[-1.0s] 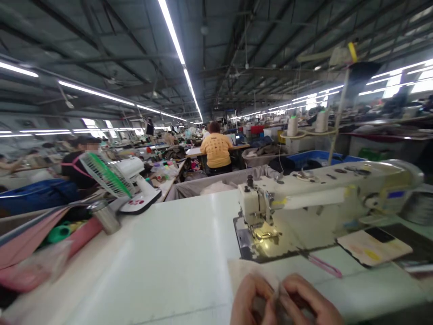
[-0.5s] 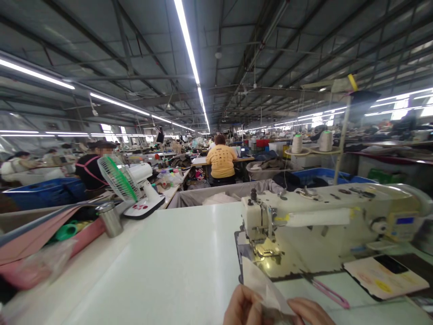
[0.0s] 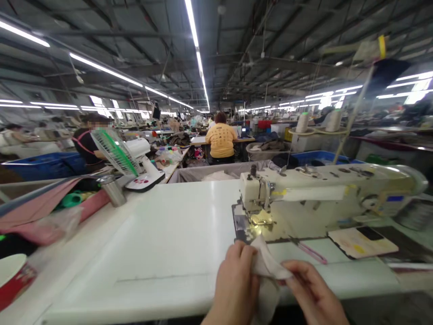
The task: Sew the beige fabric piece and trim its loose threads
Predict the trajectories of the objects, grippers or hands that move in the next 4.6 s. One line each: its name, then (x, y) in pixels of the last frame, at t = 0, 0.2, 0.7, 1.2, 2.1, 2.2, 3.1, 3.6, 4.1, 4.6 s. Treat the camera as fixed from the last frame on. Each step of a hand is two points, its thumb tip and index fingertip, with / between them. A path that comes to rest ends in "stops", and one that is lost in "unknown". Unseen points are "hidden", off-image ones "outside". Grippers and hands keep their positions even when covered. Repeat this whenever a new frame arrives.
beige fabric piece: (267, 273) (268, 265) (274, 268) (268, 277) (276, 278) (274, 279) (272, 281) (274, 278) (266, 266) (267, 264)
left hand: (245, 276)/(258, 257) (262, 258)/(260, 258) (257, 270)/(264, 270) (260, 263)/(263, 259) (266, 273)/(264, 284) (267, 275)/(265, 287) (259, 265)/(265, 258) (262, 267)/(261, 261) (254, 251)/(252, 256) (255, 248)/(254, 254)
right hand: (284, 271)/(280, 268) (283, 274)/(283, 268) (291, 261)/(280, 245) (277, 266)/(284, 281) (279, 260)/(273, 255) (273, 260)/(266, 247) (278, 268)/(265, 274) (286, 281)/(270, 264) (289, 279)/(274, 262) (274, 261)/(276, 258)

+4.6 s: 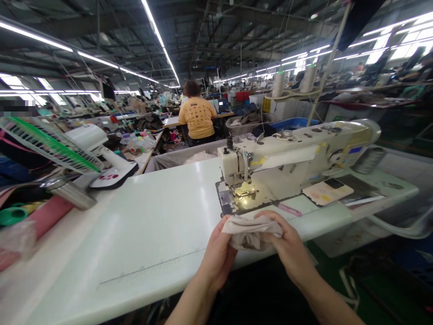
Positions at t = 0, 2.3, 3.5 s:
beige fabric piece: (251, 231) (248, 239) (237, 227)
left hand: (239, 220)/(239, 226) (240, 223)/(242, 217) (222, 222)/(221, 216)
right hand: (257, 227)/(259, 224) (251, 243)/(251, 238) (247, 216)/(238, 212)

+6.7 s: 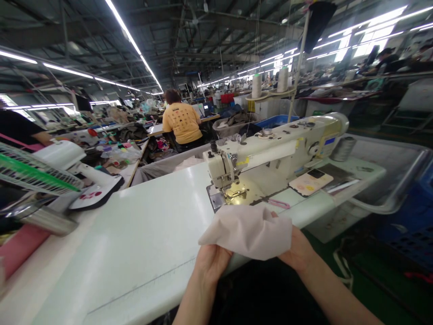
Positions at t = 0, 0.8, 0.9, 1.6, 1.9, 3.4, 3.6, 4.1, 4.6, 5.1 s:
beige fabric piece: (249, 231) (247, 237) (243, 233) (247, 261) (243, 264) (246, 278) (245, 279) (245, 279) (245, 280) (255, 276)
pink thread snips: (278, 203) (278, 203) (278, 203) (278, 203) (278, 203) (267, 229) (267, 228) (268, 229) (266, 231) (264, 227)
left hand: (221, 222)/(226, 215) (227, 221)/(233, 225) (221, 219)/(225, 228) (237, 216)/(239, 217) (237, 214)/(236, 217) (250, 227)/(255, 228) (249, 229)/(253, 227) (249, 229)/(253, 228) (249, 232)/(254, 233) (251, 223)/(254, 223)

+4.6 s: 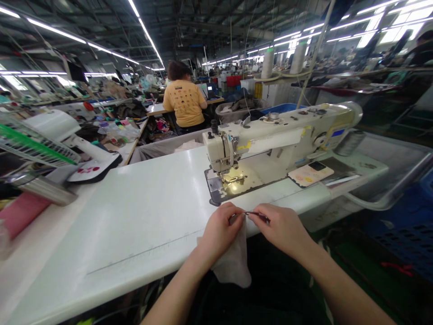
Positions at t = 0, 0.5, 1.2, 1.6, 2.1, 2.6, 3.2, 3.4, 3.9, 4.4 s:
beige fabric piece: (233, 257) (243, 254) (238, 259) (239, 245) (223, 232) (228, 246) (228, 249) (229, 248) (232, 243) (226, 228)
pink thread snips: (259, 216) (257, 212) (266, 209) (262, 213) (265, 213) (254, 213) (252, 212) (252, 212) (258, 205) (264, 210)
left hand: (243, 216)/(247, 217) (245, 208)/(248, 208) (243, 212)/(242, 213) (239, 204)/(235, 208) (212, 194)/(210, 197) (231, 207)/(235, 208) (233, 209)/(238, 209) (234, 209)/(238, 210) (234, 204)/(233, 207) (211, 190)/(212, 193)
right hand: (251, 215)/(258, 221) (249, 208)/(254, 221) (260, 206)/(263, 218) (244, 215)/(246, 218) (247, 218)/(252, 223) (245, 209)/(244, 213) (244, 210)/(245, 215) (243, 209)/(244, 214) (245, 205)/(250, 210) (245, 214)/(252, 216)

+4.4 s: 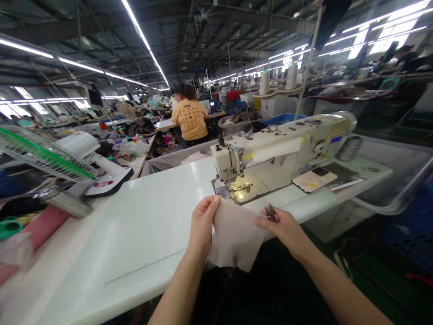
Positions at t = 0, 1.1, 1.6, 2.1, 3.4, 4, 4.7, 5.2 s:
beige fabric piece: (237, 235) (230, 219) (239, 225) (236, 235) (247, 259) (246, 263) (250, 263) (247, 267)
pink thread snips: (272, 215) (267, 258) (268, 218) (275, 219) (265, 221) (265, 225) (269, 221) (267, 226)
left hand: (221, 197)/(221, 200) (212, 197)/(207, 194) (219, 204)/(213, 191) (223, 200)/(223, 203) (245, 221)/(249, 218) (245, 225)/(250, 226) (246, 223)/(252, 222) (247, 227)/(252, 230)
right hand: (254, 220)/(261, 222) (246, 264)/(249, 238) (256, 220)/(257, 223) (257, 221)/(259, 224) (256, 221)/(255, 224) (258, 224)/(258, 228) (258, 221)/(257, 225) (258, 226)/(258, 230)

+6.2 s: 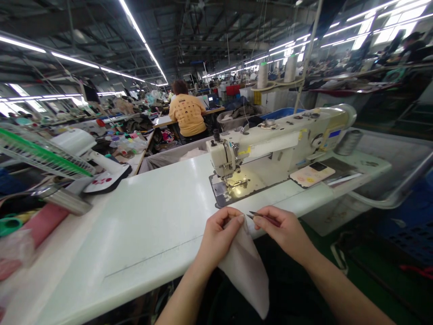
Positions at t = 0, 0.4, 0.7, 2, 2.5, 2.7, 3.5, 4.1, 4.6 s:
beige fabric piece: (247, 267) (245, 264) (245, 264) (237, 236) (246, 231) (247, 227) (233, 224) (227, 228) (230, 227)
pink thread snips: (262, 217) (262, 218) (262, 219) (268, 214) (277, 205) (280, 202) (272, 204) (249, 218) (259, 215)
left hand: (244, 218)/(243, 220) (243, 218)/(243, 219) (242, 218)/(242, 220) (224, 201)/(222, 208) (229, 203)/(230, 212) (217, 197)/(228, 210) (213, 221)/(217, 204) (235, 249)/(229, 219) (234, 252)/(226, 222)
right hand: (254, 219)/(254, 226) (253, 219)/(252, 224) (253, 221)/(253, 225) (252, 218)/(255, 219) (259, 205)/(260, 207) (262, 202)/(263, 203) (257, 207)/(259, 207) (246, 217)/(238, 212) (253, 214)/(249, 211)

